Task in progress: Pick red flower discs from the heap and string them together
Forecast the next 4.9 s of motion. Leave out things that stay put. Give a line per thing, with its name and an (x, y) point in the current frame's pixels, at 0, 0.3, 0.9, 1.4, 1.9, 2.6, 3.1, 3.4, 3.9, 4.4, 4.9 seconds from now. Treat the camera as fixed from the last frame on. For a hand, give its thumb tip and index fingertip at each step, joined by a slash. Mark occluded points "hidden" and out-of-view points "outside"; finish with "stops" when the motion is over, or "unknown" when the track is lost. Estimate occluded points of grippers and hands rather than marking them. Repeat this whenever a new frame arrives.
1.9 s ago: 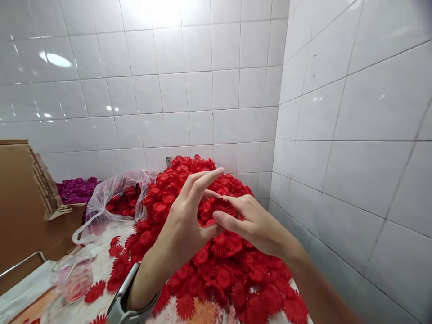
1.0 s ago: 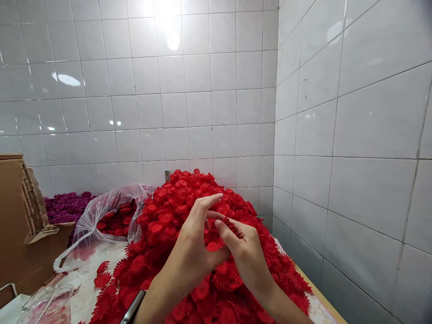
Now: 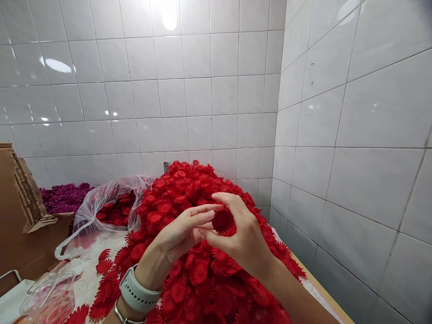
stack of red flower discs: (224, 221) (222, 223) (244, 224) (266, 225) (252, 227) (253, 222) (255, 227) (256, 222) (236, 216) hidden hidden
right hand: (203, 224)/(209, 204) (207, 223)/(206, 205) (217, 211)/(217, 191) (281, 191)/(266, 228) (255, 189)/(261, 214) (256, 199)/(260, 212) (252, 196)/(262, 216) (264, 194)/(262, 210) (232, 194)/(238, 217) (220, 210)/(237, 226) (227, 213)/(243, 235)

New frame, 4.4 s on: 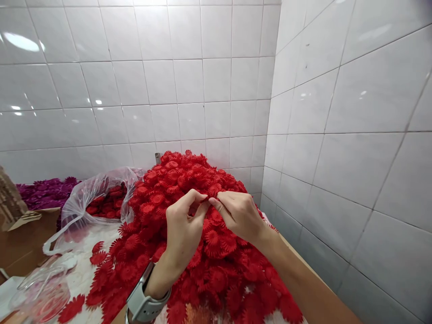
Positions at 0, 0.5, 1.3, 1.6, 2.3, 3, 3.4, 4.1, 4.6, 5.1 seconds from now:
layered red flower disc: hidden (213, 202) (188, 200) (181, 199) (182, 200) (203, 193) (213, 191) (211, 192) (211, 189) (208, 193)
left hand: (211, 200)/(209, 205) (211, 196)/(213, 196) (209, 192)/(217, 196) (180, 184)/(184, 196) (178, 186)/(181, 199) (198, 187)/(197, 182) (207, 195)/(203, 181) (208, 192)/(208, 184) (208, 194)/(209, 185) (214, 199)/(202, 205)
right hand: (211, 197)/(229, 213) (218, 200)/(233, 220) (202, 214)/(209, 219) (218, 202)/(226, 216) (227, 191)/(230, 206) (210, 194)/(212, 205) (210, 197)/(214, 208) (212, 204)/(215, 211) (213, 194)/(214, 203) (210, 199)/(210, 205)

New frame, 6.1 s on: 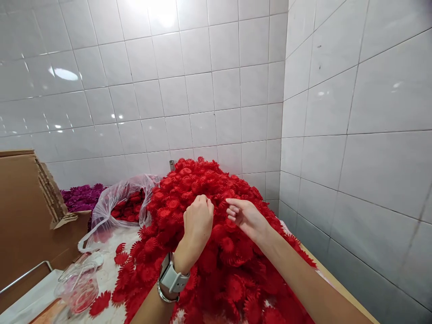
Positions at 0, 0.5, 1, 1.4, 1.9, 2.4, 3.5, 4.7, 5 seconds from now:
stack of red flower discs: hidden hidden hidden hidden (241, 197) (271, 163) hidden hidden hidden
layered red flower disc: (223, 202) (222, 207) (223, 203) (227, 202) (228, 201) (195, 208) (223, 245) (227, 250) (225, 251)
left hand: (210, 202)/(212, 210) (223, 205)/(223, 212) (216, 206)/(214, 207) (217, 208)/(213, 206) (221, 204)/(219, 211) (192, 208)/(194, 215) (222, 252)/(224, 247) (227, 260)/(228, 257) (227, 257)/(226, 258)
right hand: (224, 199)/(233, 206) (222, 205)/(235, 215) (229, 197)/(242, 209) (234, 200)/(248, 209) (238, 188)/(257, 198) (268, 149)/(260, 150) (224, 248)/(227, 253) stops

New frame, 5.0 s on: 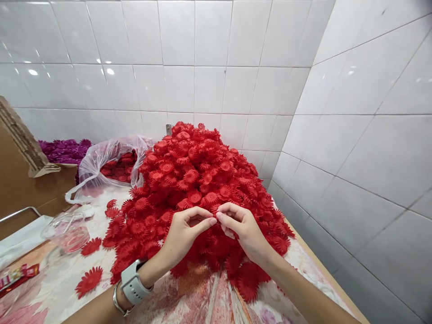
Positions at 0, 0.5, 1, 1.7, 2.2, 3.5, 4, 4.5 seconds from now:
stack of red flower discs: hidden hidden (238, 233) (241, 232) (243, 231) outside outside outside
layered red flower disc: (215, 215) (216, 215) (215, 218) (214, 219) (217, 214) (221, 302) (230, 318) outside
left hand: (216, 221)/(215, 222) (217, 219)/(215, 222) (215, 216)/(214, 222) (219, 222)/(210, 226) (216, 218)/(207, 233) (233, 316)/outside unknown
right hand: (216, 214)/(217, 217) (211, 218)/(219, 221) (220, 212)/(227, 222) (213, 220)/(221, 228) (228, 206)/(238, 219) (229, 306)/(234, 315) unknown

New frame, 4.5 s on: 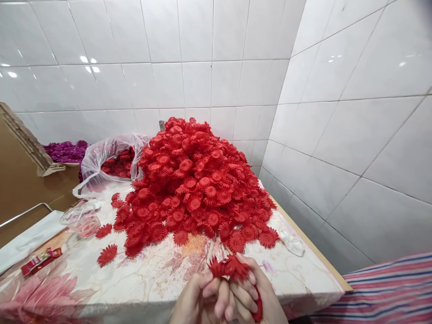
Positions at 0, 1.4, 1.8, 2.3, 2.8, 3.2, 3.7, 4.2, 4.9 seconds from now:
stack of red flower discs: (257, 308) (210, 263) stops
layered red flower disc: (226, 267) (143, 241) (176, 224) (205, 199) (205, 207) (209, 206) (203, 211) (210, 204) (206, 208)
left hand: (218, 268)/(205, 295) (142, 244)/(141, 268) (173, 230)/(173, 251) (202, 196)/(203, 206) (203, 208)/(203, 213) (206, 215)/(206, 210) (201, 206)/(202, 212) (204, 212)/(206, 205) (204, 211)/(206, 214)
right hand: (243, 255)/(250, 286) (186, 243)/(186, 237) (202, 244)/(212, 246) (205, 197)/(218, 207) (206, 200)/(208, 206) (205, 205)/(211, 213) (199, 217)/(204, 215) (207, 201)/(211, 214) (206, 203)/(210, 209)

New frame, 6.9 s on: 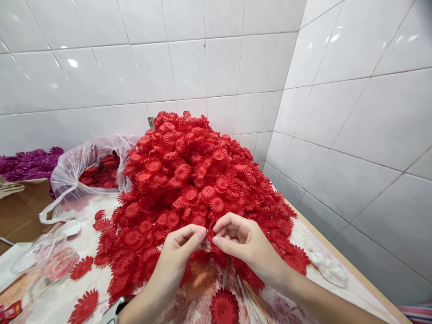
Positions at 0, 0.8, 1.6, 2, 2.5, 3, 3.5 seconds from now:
left hand: (209, 229)/(212, 241) (209, 231)/(213, 238) (205, 226)/(208, 235) (212, 237)/(211, 233) (207, 226)/(203, 223) (208, 228)/(205, 231) (212, 237)/(213, 234)
right hand: (210, 239)/(214, 235) (211, 236)/(213, 241) (215, 227)/(222, 235) (218, 225)/(225, 233) (217, 225)/(218, 225) (215, 236)/(214, 241) (213, 241)/(214, 243)

